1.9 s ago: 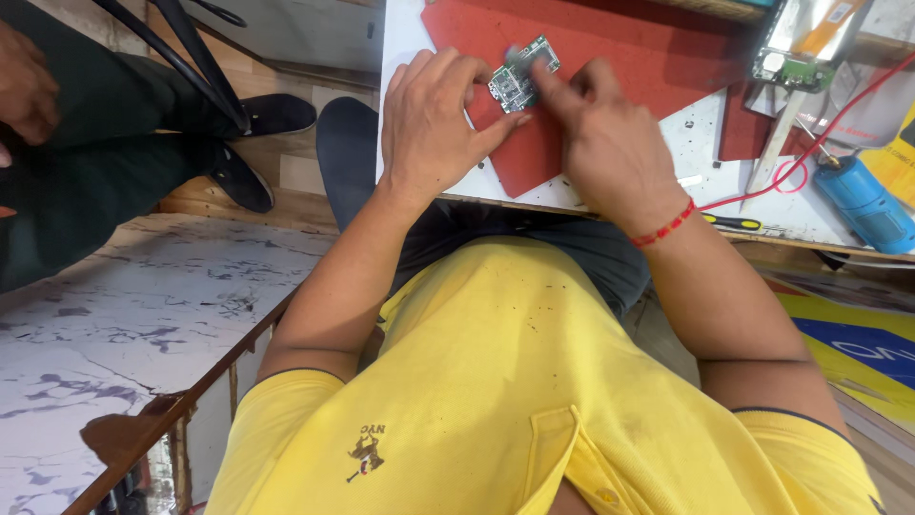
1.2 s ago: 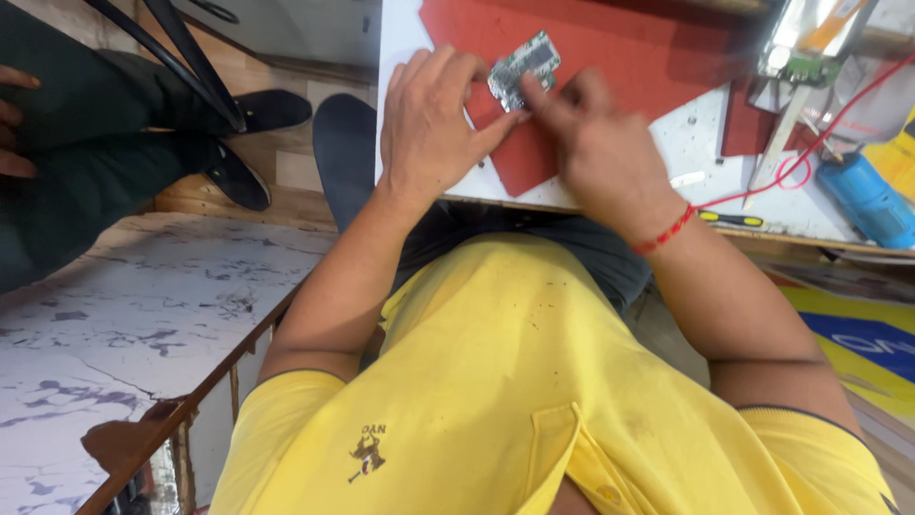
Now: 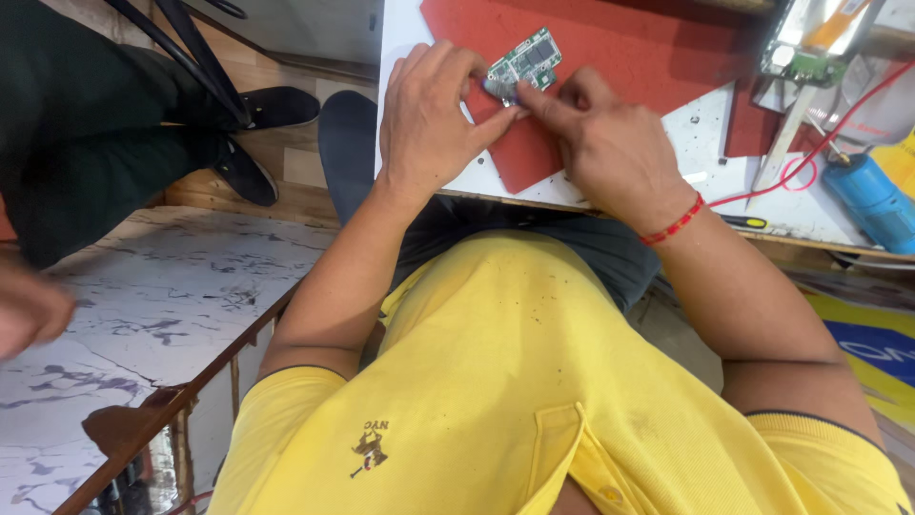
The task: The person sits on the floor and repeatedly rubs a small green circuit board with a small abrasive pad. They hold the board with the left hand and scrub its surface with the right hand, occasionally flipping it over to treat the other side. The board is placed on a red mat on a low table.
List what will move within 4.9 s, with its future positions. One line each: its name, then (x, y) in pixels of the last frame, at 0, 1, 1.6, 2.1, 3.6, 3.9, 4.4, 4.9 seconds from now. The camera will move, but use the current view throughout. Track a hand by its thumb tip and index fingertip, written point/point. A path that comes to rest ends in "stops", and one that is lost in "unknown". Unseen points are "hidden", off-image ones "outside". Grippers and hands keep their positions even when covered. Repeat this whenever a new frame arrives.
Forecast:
purple toothbrush: (509, 92) (553, 43) (548, 65) (551, 57) (525, 78) (530, 70) (536, 63) (540, 47)
right hand: (562, 119)/(525, 78) (594, 122)/(568, 56) (592, 122)/(561, 73) (593, 115)/(564, 64) (588, 121)/(546, 65) (578, 134)/(547, 72) (572, 124)/(540, 70) (573, 120)/(541, 72)

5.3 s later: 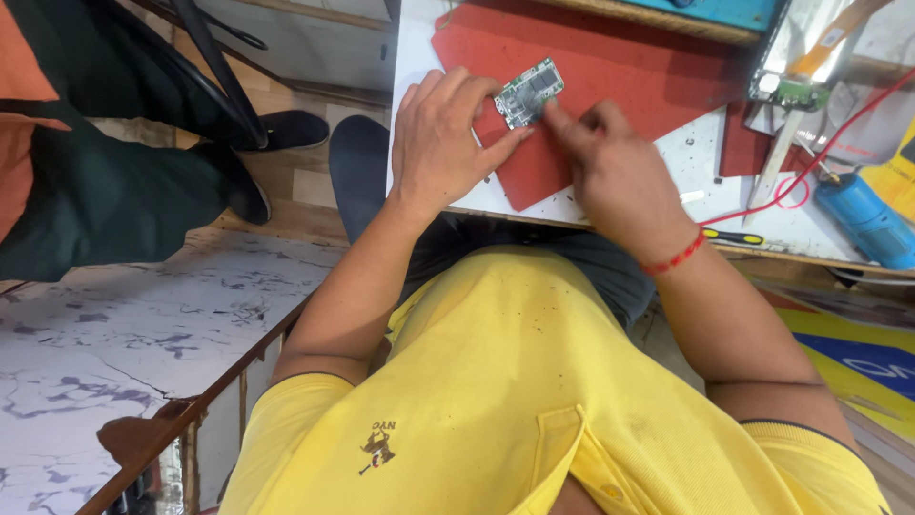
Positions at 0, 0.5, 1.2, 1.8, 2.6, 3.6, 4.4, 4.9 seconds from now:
small green circuit board: (529, 93) (523, 107) (524, 90) (525, 93) (529, 89) (525, 94) (521, 101) (513, 102)
purple toothbrush: (539, 104) (545, 86) (537, 92) (524, 101) (530, 101) (538, 99) (564, 87) (534, 66)
right hand: (580, 150)/(549, 101) (578, 139)/(554, 90) (579, 131)/(536, 101) (575, 121)/(540, 89) (573, 139)/(538, 104) (574, 145)/(540, 97) (596, 150)/(561, 94) (571, 134)/(542, 78)

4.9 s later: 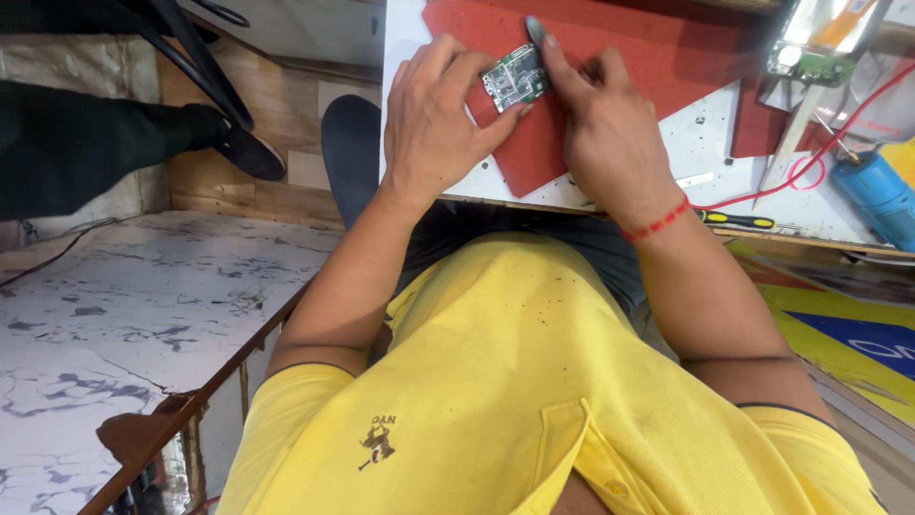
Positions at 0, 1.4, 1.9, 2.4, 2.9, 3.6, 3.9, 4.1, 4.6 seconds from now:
small green circuit board: (516, 77) (518, 74) (520, 72) (514, 74) (513, 92) (513, 68) (523, 72) (522, 70) (525, 61)
purple toothbrush: (539, 37) (550, 51) (539, 67) (552, 42) (772, 298) (535, 59) (520, 77) (523, 63) (523, 66)
left hand: (520, 111)/(491, 69) (521, 112)/(490, 73) (523, 108)/(491, 68) (516, 114)/(485, 78) (516, 126)/(478, 91) (515, 112)/(483, 66) (524, 104)/(490, 66) (523, 106)/(490, 68) (526, 101)/(489, 58)
right hand: (578, 110)/(547, 50) (593, 119)/(561, 63) (574, 127)/(548, 72) (597, 107)/(569, 47) (639, 299)/(597, 260) (574, 130)/(533, 78) (577, 117)/(535, 68) (572, 114)/(542, 61) (576, 108)/(539, 59)

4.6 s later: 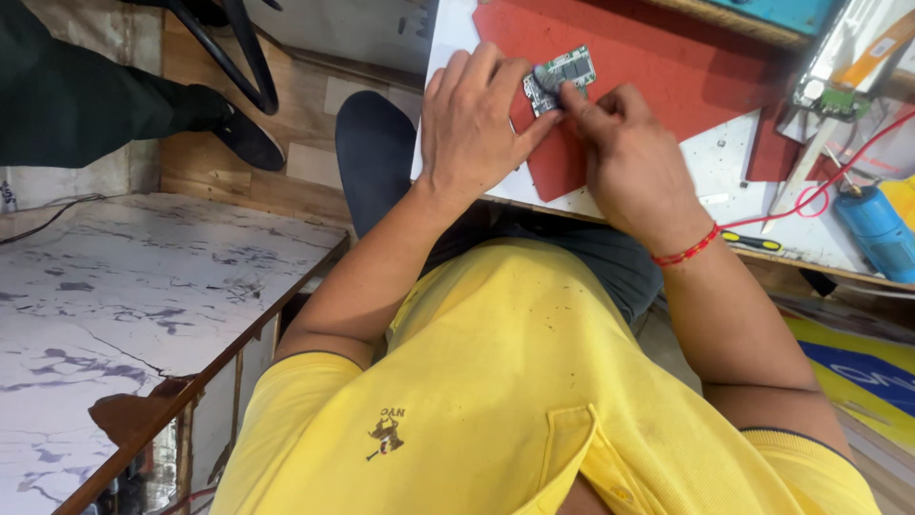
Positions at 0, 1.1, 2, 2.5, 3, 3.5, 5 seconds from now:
small green circuit board: (559, 80) (557, 89) (557, 93) (555, 102) (543, 92) (546, 87) (574, 95)
purple toothbrush: (555, 84) (587, 63) (584, 61) (585, 79) (576, 68) (581, 67) (559, 95)
left hand: (555, 118)/(525, 73) (555, 123)/(529, 85) (551, 126)/(526, 88) (554, 141)/(525, 100) (542, 131)/(515, 89) (544, 123)/(514, 78) (557, 135)/(540, 91)
right hand: (602, 130)/(572, 80) (618, 133)/(592, 80) (611, 124)/(590, 72) (617, 152)/(594, 101) (609, 144)/(582, 86) (608, 141)/(588, 76) (602, 149)/(571, 98)

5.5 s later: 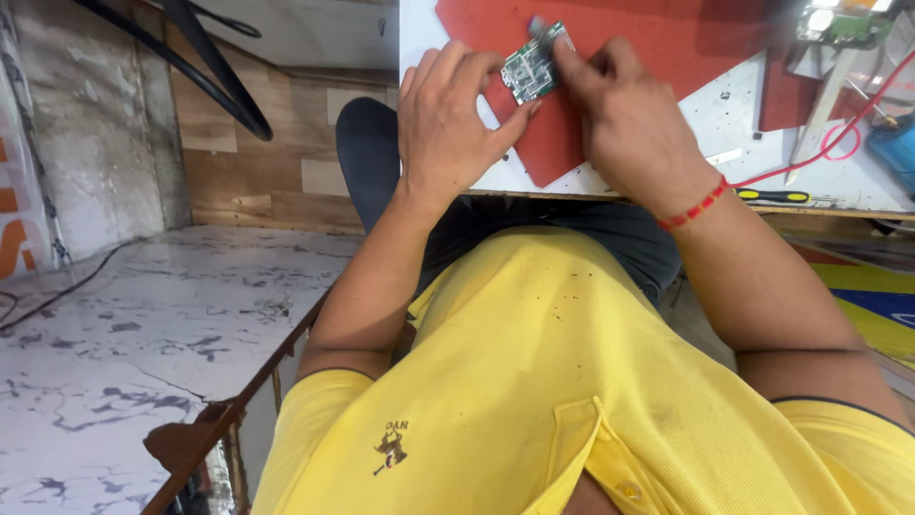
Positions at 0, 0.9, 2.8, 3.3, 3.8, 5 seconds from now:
small green circuit board: (533, 67) (535, 56) (549, 31) (549, 31) (549, 31) (545, 47)
purple toothbrush: (543, 36) (549, 40) (520, 28) (520, 17) (515, 53) (545, 63)
left hand: (531, 106)/(503, 68) (538, 99)/(511, 62) (521, 64)/(543, 77) (521, 55)/(541, 63) (510, 86)/(506, 46) (520, 99)/(535, 65)
right hand: (599, 100)/(559, 41) (587, 115)/(566, 41) unknown

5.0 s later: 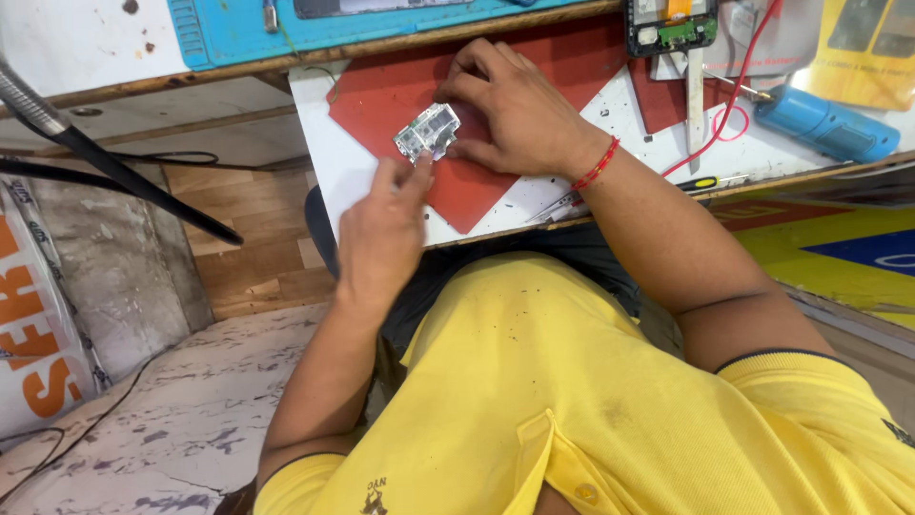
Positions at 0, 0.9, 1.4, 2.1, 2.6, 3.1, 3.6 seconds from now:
purple toothbrush: (427, 147) (424, 130) (415, 151) (415, 161) (410, 160) (388, 148) (378, 133)
left hand: (415, 181)/(420, 151) (410, 172)/(423, 137) (390, 183)/(403, 149) (382, 189)/(396, 158) (381, 186)/(396, 157) (375, 189)/(389, 154) (374, 177)/(383, 145)
right hand: (459, 153)/(447, 96) (465, 142)/(447, 100) (466, 140)/(442, 104) (457, 142)/(435, 109) stops

